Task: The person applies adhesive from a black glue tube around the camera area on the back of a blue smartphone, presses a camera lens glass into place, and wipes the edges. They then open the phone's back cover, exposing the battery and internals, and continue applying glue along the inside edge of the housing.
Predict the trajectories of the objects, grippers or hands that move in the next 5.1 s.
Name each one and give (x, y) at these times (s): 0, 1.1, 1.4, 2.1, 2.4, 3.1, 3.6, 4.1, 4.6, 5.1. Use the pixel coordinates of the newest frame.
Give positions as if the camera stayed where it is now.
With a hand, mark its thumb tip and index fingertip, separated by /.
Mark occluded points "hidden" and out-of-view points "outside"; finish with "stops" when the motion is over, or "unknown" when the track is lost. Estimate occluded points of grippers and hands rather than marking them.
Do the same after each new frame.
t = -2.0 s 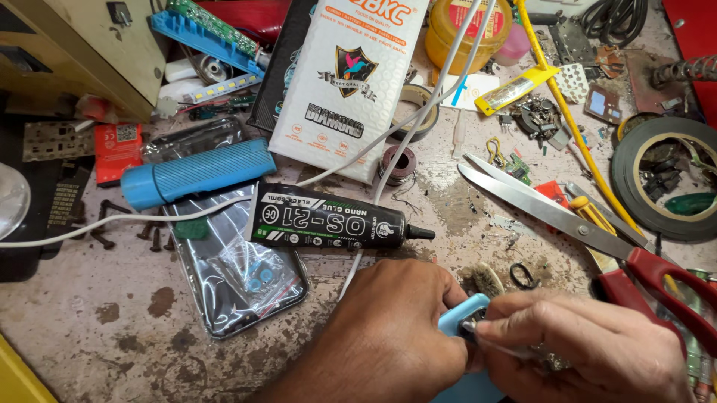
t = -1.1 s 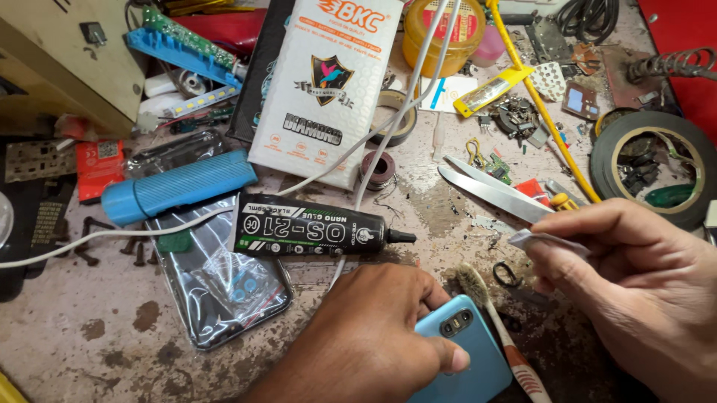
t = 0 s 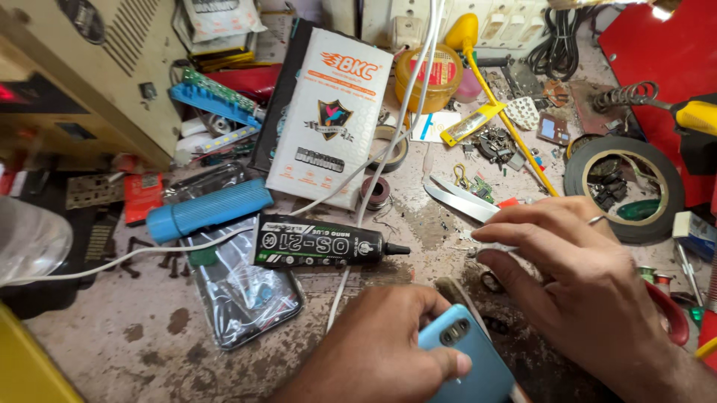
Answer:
blue smartphone: (462, 367) (379, 384) (379, 384) (379, 384) (379, 384) (379, 384) (407, 354) (406, 340) (416, 325) (423, 323)
black glue tube: (318, 243) (436, 241) (431, 258) (398, 271) (377, 309) (404, 230) (521, 221) (527, 280) (524, 320) (522, 313)
black glue cap: (397, 250) hidden hidden hidden (471, 253) (464, 209) stops
small white wipe: (491, 247) (504, 254) stops
left hand: (459, 370)/(449, 343) (371, 294)/(370, 182) (391, 284)/(413, 225) (408, 292)/(405, 270) (385, 297)/(376, 334) (401, 258)/(396, 227) (427, 391)/(371, 271) (408, 341)/(396, 293) (417, 331)/(403, 296) (422, 330)/(410, 295)
right hand: (490, 261)/(489, 236) (557, 207)/(529, 203) (499, 255)/(489, 280) (475, 255)/(461, 234) (490, 272)/(480, 244) (467, 250)/(462, 191) (532, 244)/(530, 202) (534, 293)/(533, 242) (565, 312)/(546, 293) (573, 324)/(546, 303)

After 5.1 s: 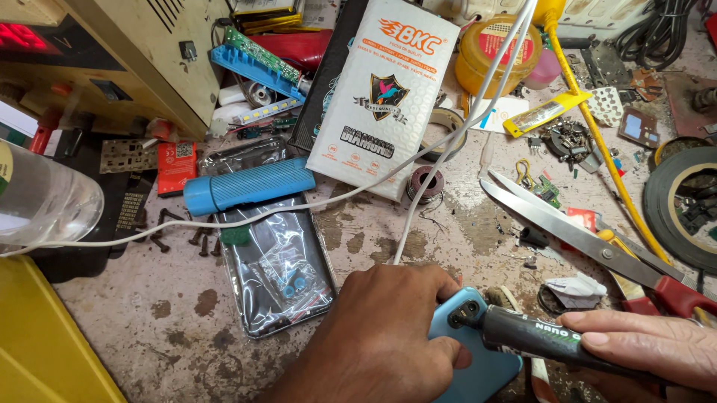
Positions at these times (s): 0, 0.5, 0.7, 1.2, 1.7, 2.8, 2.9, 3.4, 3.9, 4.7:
blue smartphone: (470, 364) (478, 369) (480, 371) (481, 375) (484, 378) stops
black glue tube: (566, 344) (568, 348) (570, 350) (576, 354) (581, 354) (584, 355) (585, 356) (585, 356) (586, 358) (595, 350)
left hand: (463, 364)/(450, 318) (468, 370)/(456, 325) (471, 370)/(459, 321) (473, 372)/(459, 322) (475, 375)/(458, 325) (473, 380)/(456, 324) (471, 380)/(454, 325) (473, 379)/(456, 324) (469, 382)/(453, 326) (467, 381)/(453, 324)
right hand: (623, 364)/(594, 336) (617, 356)/(595, 336) (613, 356)/(593, 338) (628, 401)/(605, 356) (613, 390)/(612, 351) (614, 395)/(605, 351) (607, 382)/(620, 346) (603, 387)/(618, 353) (601, 390)/(611, 350) (607, 376)/(629, 343)

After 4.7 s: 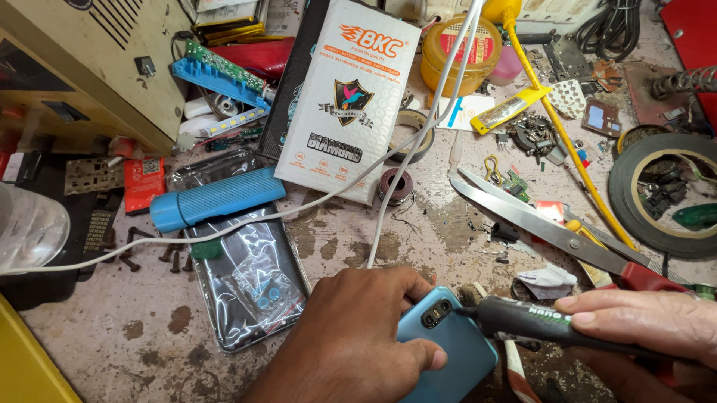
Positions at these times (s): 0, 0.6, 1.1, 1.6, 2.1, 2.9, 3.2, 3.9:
black glue tube: (560, 327) (551, 329) (545, 331) (542, 329) (546, 326) (555, 317) (546, 327) (548, 322)
right hand: (573, 352)/(588, 317) (562, 341)/(577, 298) (598, 342)/(565, 315) (593, 346)/(562, 302) (563, 376)/(551, 317) (570, 335)/(592, 303) (558, 360)/(567, 314) (557, 362)/(548, 306)

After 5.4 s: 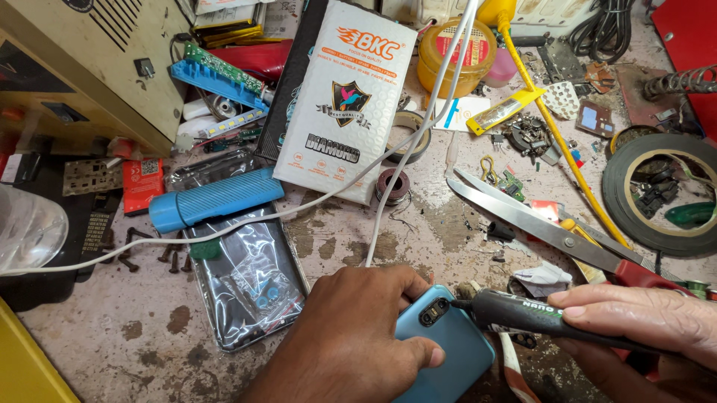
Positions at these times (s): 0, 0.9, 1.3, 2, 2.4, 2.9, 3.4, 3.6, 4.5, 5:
black glue tube: (556, 319) (554, 332) (553, 333) (557, 320) (556, 329) (548, 321) (547, 327) (549, 327) (546, 327) (543, 328)
right hand: (565, 341)/(587, 310) (559, 368)/(556, 312) (583, 382)/(565, 326) (562, 340)/(591, 304) (559, 347)/(583, 311) (557, 346)/(578, 304) (556, 348)/(572, 308) (556, 347)/(573, 304) (552, 348)/(568, 304) (560, 368)/(562, 310)

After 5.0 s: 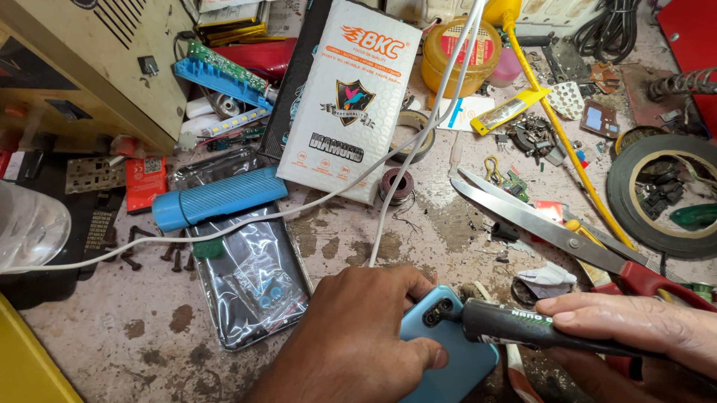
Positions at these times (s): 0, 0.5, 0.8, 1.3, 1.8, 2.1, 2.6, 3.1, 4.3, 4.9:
black glue tube: (547, 330) (551, 335) (559, 330) (560, 328) (559, 327) (563, 321) (565, 319) (551, 321) (567, 321) (546, 327)
right hand: (564, 371)/(566, 313) (555, 359)/(571, 317) (561, 348)/(585, 302) (563, 341)/(593, 305) (561, 342)/(589, 307) (562, 340)/(590, 302) (567, 335)/(600, 299) (560, 342)/(573, 300) (565, 330)/(601, 296) (553, 355)/(564, 307)

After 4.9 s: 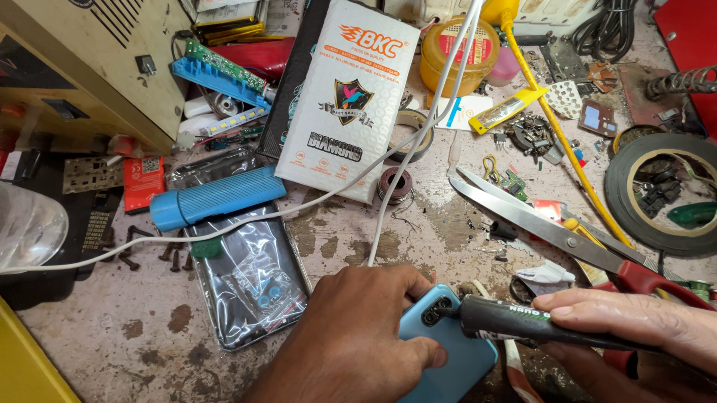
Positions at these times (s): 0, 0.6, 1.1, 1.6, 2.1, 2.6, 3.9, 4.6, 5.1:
blue smartphone: (448, 364) (447, 364) (447, 364) (448, 364) (446, 362) (428, 369) (427, 376) (420, 377) (419, 377)
black glue tube: (544, 326) (549, 332) (552, 328) (545, 335) (599, 287) (597, 202) (577, 190) stops
black camera lens glass: (525, 339) (525, 339) (525, 339) (525, 339) (525, 339) (525, 339) (459, 330) (446, 324) (446, 321)
left hand: (438, 364)/(428, 313) (438, 363)/(426, 315) (439, 363)/(426, 313) (439, 363)/(428, 315) (438, 360)/(424, 312) (424, 368)/(419, 318) (437, 374)/(439, 321) (422, 337)/(441, 319) (431, 345)/(441, 319)
right hand: (552, 354)/(563, 306) (562, 373)/(562, 315) (571, 346)/(594, 313) (547, 379)/(542, 313) (593, 292)/(608, 251) (625, 208)/(661, 171) (497, 360)/(491, 330) (499, 349)/(474, 322) (496, 350)/(467, 325)

